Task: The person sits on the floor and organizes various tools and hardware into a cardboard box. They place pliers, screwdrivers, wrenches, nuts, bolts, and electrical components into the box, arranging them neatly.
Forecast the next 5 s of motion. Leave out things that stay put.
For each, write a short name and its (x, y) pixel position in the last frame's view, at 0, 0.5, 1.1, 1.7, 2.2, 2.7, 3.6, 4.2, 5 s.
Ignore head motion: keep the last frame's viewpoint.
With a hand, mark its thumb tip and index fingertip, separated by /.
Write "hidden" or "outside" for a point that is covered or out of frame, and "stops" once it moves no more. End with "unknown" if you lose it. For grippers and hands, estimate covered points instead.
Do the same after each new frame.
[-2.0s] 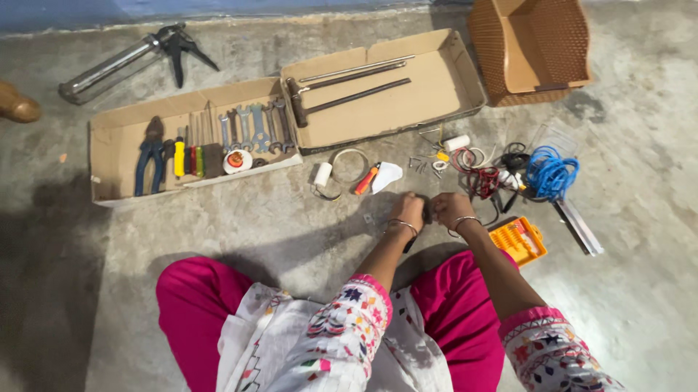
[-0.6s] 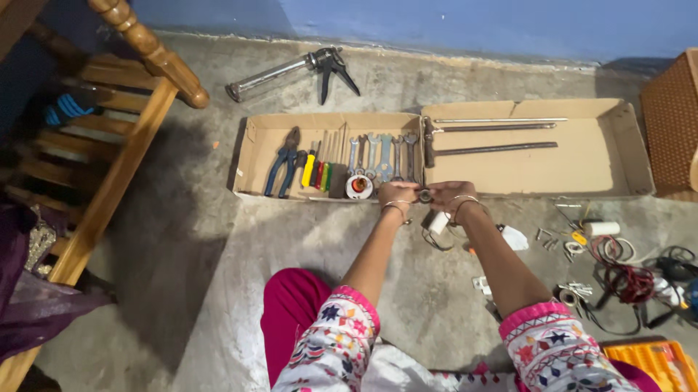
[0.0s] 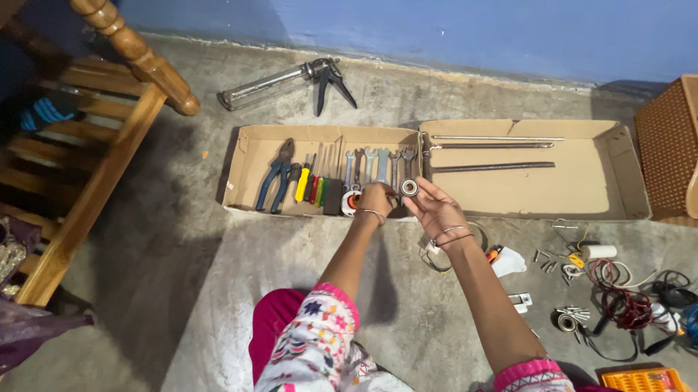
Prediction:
metal ball bearing: (409, 188) (434, 144) (445, 149) (436, 159) (393, 196) (390, 209) stops
metal ball bearing: (393, 201) hidden hidden hidden (380, 211) stops
left hand: (391, 197)/(395, 191) (390, 203)/(386, 200) (391, 201)/(386, 201) (388, 201)/(385, 198) (376, 185)/(372, 183) (372, 187)/(373, 186) (385, 195)/(394, 192) (478, 297)/(484, 289) (492, 330)/(495, 316)
right hand: (421, 193)/(417, 179) (446, 158)/(448, 134) (461, 159)/(454, 138) (448, 168)/(442, 148) (394, 185)/(390, 184) (395, 203)/(389, 200) (403, 202)/(399, 196) (524, 293)/(522, 285) (564, 322)/(566, 312)

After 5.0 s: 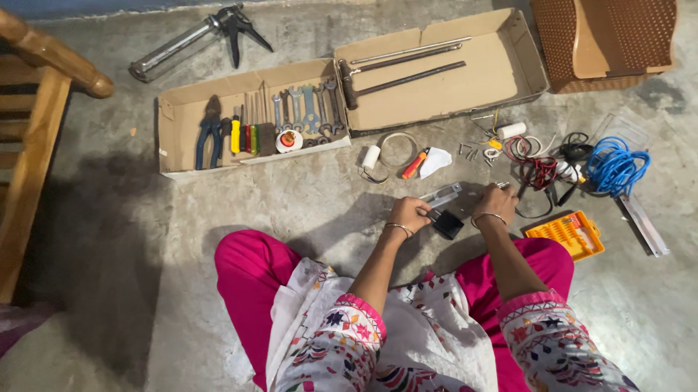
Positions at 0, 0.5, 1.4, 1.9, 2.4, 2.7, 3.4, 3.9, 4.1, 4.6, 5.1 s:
metal ball bearing: hidden hidden (323, 142) (306, 113) (272, 109) (237, 102) (227, 99) (218, 93) stops
left hand: (428, 221)/(428, 209) (417, 207)/(413, 201) (321, 140)/(326, 136) (297, 121)/(300, 117) (269, 119)/(270, 115) (226, 127)/(227, 122) (229, 132)/(234, 123) (232, 131)/(231, 120) (245, 136)/(245, 124) (307, 159)/(310, 149) (385, 190)/(388, 179)
right hand: (484, 198)/(486, 190) (455, 194)/(469, 191) (336, 138)/(331, 136) (320, 112)/(316, 109) (287, 110)/(282, 108) (257, 106)/(255, 101) (247, 102)/(242, 99) (252, 93)/(246, 87) (270, 102)/(265, 96) (347, 137)/(345, 131) (440, 176)/(435, 168)

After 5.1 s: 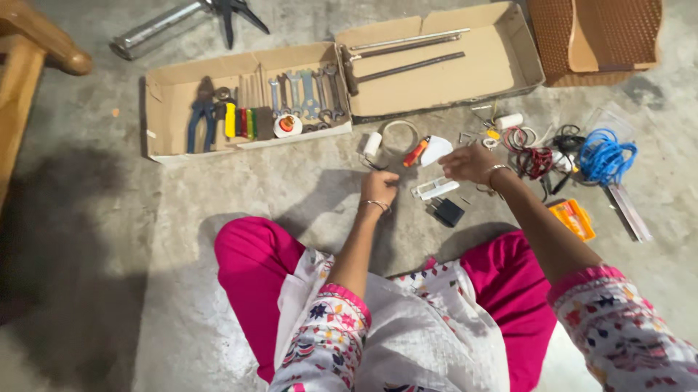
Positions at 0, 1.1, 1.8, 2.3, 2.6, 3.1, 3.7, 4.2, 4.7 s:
metal ball bearing: (323, 126) (323, 126) (323, 126) (323, 126) (323, 126) (336, 120) (339, 124) (311, 95) (279, 82)
metal ball bearing: (310, 128) (322, 127) (249, 75) stops
left hand: (395, 185)/(398, 174) (248, 126)/(249, 111) (245, 94)/(241, 81) (242, 93)/(238, 80) (245, 90)/(240, 76) (315, 108)/(320, 98) (287, 116)/(281, 107) (299, 103)/(298, 99) (275, 90)/(276, 89)
right hand: (450, 172)/(445, 164) (325, 130)/(325, 121) (253, 73)/(264, 72) (255, 80)/(255, 73) (302, 71)/(300, 73) (340, 120)/(340, 116) (342, 118)/(345, 119) (322, 93)/(320, 92) (286, 78)/(281, 76)

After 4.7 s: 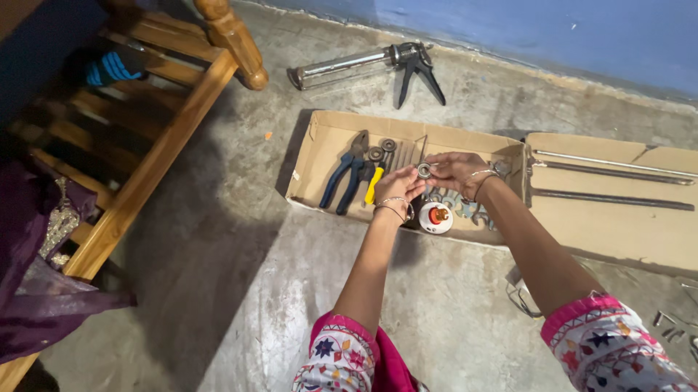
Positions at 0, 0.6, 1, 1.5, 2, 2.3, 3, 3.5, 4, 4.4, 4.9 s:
metal ball bearing: (424, 170) (385, 141) (377, 133) (377, 135) stops
left hand: (414, 171)/(414, 169) (375, 142)/(376, 138) (373, 131)/(369, 127) (372, 132)/(370, 127) (370, 135)/(369, 128) (374, 137)/(377, 125) (374, 140)/(382, 130) (390, 170)/(387, 153) (405, 206)/(405, 187) (415, 233)/(417, 213) (444, 278)/(446, 255)
right hand: (435, 169)/(428, 162) (392, 137)/(391, 134) (382, 131)/(385, 127) (382, 131)/(381, 126) (384, 132)/(384, 126) (397, 138)/(397, 133) (395, 145)/(395, 135) (418, 169)/(415, 158) (447, 209)/(445, 188) (449, 239)/(452, 213) (475, 277)/(481, 251)

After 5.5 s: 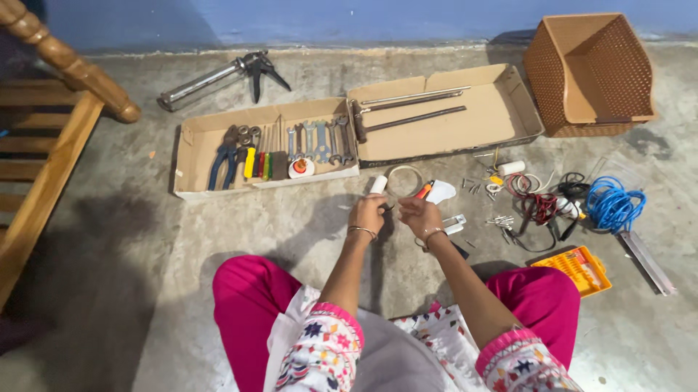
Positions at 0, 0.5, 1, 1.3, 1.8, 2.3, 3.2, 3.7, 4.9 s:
beige flexible band loop: (404, 182) (406, 184) (441, 186) (436, 185) (414, 183) (396, 191) (370, 198) (346, 199) (330, 155)
left hand: (379, 210)/(387, 198) (403, 200)/(405, 200) (435, 210)/(428, 205) (423, 205)/(418, 207) (404, 200)/(398, 185) (390, 201)/(390, 204) (366, 198)/(368, 195) (343, 202)/(347, 199) (320, 147)/(317, 150)
right hand: (402, 216)/(399, 201) (426, 210)/(425, 199) (442, 186)/(433, 179) (445, 196)/(436, 175) (412, 194)/(410, 191) (395, 198)/(394, 182) (378, 174)/(374, 169) (351, 183)/(342, 167) (343, 153)/(347, 151)

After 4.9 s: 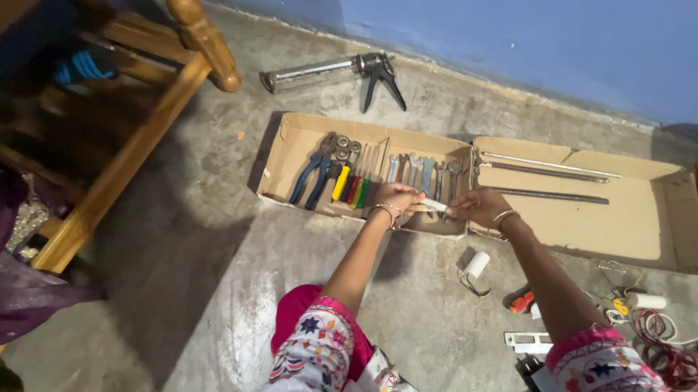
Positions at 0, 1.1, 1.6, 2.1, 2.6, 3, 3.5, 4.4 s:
beige flexible band loop: (431, 206) (439, 215) (434, 216) (433, 217) (431, 217) (428, 219) (431, 219) (428, 225)
left hand: (424, 195)/(417, 194) (419, 204)/(422, 203) (415, 210)/(418, 207) (411, 214)/(422, 209) (408, 220)/(416, 212) (409, 221)/(417, 215) (411, 221)/(421, 215) (403, 221)/(407, 219)
right hand: (451, 214)/(454, 210) (453, 210)/(450, 210) (435, 237)/(436, 209) (437, 236)/(437, 212) (440, 240)/(435, 214) (444, 237)/(437, 218) (448, 229)/(439, 216) (454, 230)/(440, 223)

